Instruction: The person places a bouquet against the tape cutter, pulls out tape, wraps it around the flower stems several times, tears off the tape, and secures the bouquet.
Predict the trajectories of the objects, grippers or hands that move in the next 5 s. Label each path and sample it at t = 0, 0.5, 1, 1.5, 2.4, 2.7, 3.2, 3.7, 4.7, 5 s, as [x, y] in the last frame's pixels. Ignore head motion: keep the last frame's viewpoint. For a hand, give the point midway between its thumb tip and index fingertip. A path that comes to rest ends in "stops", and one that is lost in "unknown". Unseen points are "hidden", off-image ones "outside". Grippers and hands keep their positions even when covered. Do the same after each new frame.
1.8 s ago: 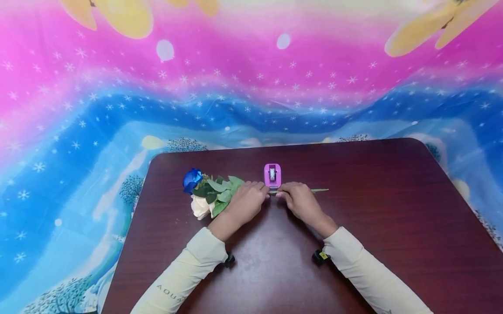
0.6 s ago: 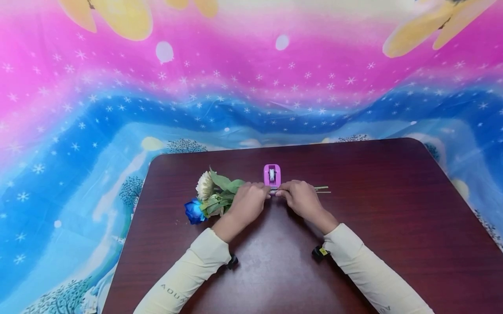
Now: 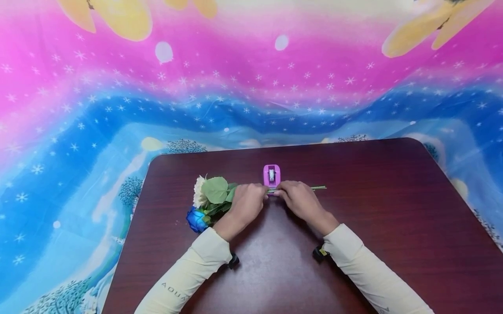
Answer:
right hand: [278, 192] [280, 191] [280, 191] [279, 193] [282, 197] [282, 197] [284, 201] [284, 202] [281, 198] [280, 196]

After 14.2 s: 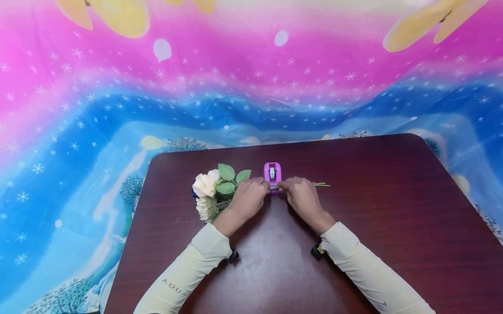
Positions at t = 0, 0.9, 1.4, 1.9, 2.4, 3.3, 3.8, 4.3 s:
bouquet of blue and cream flowers: [223, 191] [224, 192] [225, 192] [225, 192] [225, 193] [227, 171] [239, 164] [258, 152]
left hand: [267, 189] [269, 192] [267, 193] [266, 194] [266, 197] [271, 188] [274, 190] [265, 177]
right hand: [282, 186] [282, 192] [278, 194] [278, 194] [279, 198] [280, 195] [278, 202] [277, 202]

